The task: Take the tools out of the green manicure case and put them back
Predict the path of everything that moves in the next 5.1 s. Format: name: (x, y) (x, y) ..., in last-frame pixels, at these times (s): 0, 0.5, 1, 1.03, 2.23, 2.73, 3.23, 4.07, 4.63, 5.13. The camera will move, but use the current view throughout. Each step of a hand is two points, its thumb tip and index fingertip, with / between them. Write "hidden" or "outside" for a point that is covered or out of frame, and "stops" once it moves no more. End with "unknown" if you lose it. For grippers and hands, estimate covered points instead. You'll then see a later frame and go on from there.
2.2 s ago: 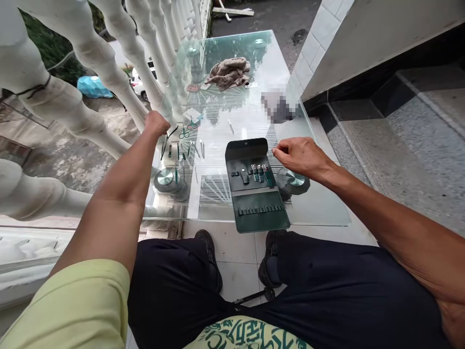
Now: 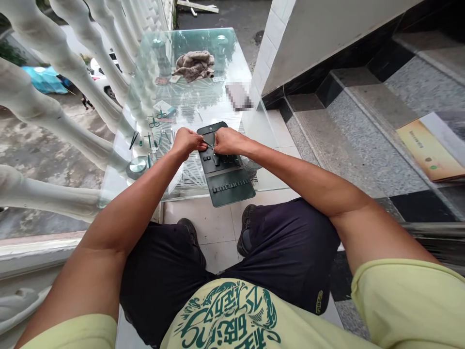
green-handled cuticle nipper: (208, 145) (207, 146) (208, 146) (208, 146) (215, 160) (216, 161) (217, 160) (211, 125) (201, 131) (200, 129)
left hand: (210, 140)/(201, 134) (209, 141)/(201, 134) (209, 140)/(200, 134) (209, 140)/(200, 134) (210, 151)/(207, 151) (207, 154)/(208, 152) (212, 152)/(207, 150) (212, 128)/(208, 128) (216, 138)/(203, 118) (216, 138)/(205, 130)
right hand: (217, 152)/(216, 150) (207, 154)/(213, 144) (215, 152)/(214, 153) (215, 152)/(215, 153) (220, 148)/(217, 150) (227, 149)/(227, 151) (223, 151)/(222, 149) (221, 122)/(220, 123) (213, 127)/(218, 129) (206, 127)/(216, 131)

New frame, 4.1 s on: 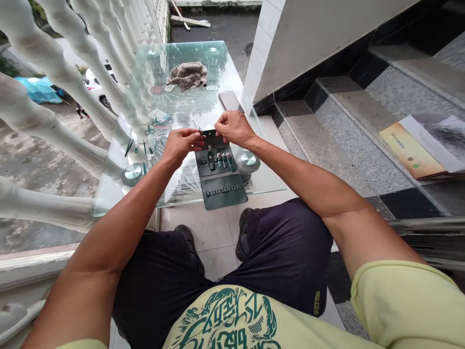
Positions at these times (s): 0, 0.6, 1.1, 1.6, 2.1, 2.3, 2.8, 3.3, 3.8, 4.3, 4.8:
green-handled cuticle nipper: (206, 132) (196, 137) (194, 136) (194, 137) (192, 124) (187, 124) (197, 137) (199, 138) (199, 137) (197, 134) (194, 130)
left hand: (206, 134)/(202, 135) (211, 144)/(198, 126) (210, 144)/(200, 137) (207, 139)/(198, 127) (200, 133)/(196, 132) (197, 129)/(192, 135) (202, 143)/(196, 147) (205, 149)/(200, 145) (210, 145)/(202, 154) (207, 139)/(198, 151) (203, 137)/(196, 149)
right hand: (215, 129)/(213, 130) (207, 133)/(211, 135) (200, 134)/(210, 138) (201, 133)/(211, 137) (204, 131)/(207, 133) (200, 137)/(204, 134) (196, 153)/(202, 145) (200, 152)/(207, 143) (200, 154)/(208, 145) (208, 145)/(204, 149) (205, 143)/(203, 148)

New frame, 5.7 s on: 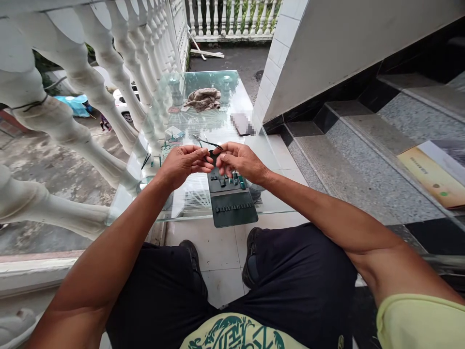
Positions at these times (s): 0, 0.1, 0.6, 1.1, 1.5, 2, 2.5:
green-handled cuticle nipper: (205, 143) (206, 144) (212, 148) (213, 150) (214, 152) (211, 151) (208, 149)
left hand: (211, 149)/(208, 157) (213, 149)/(211, 156) (221, 152)/(220, 157) (223, 154)/(221, 159) (218, 153)/(217, 153) (206, 147)/(206, 146) (205, 143)/(206, 144)
right hand: (214, 157)/(215, 155) (215, 151)/(216, 153) (222, 151)/(223, 151) (224, 148)/(224, 149) (222, 151)/(219, 148) (221, 160)/(215, 157) (206, 164)/(213, 167)

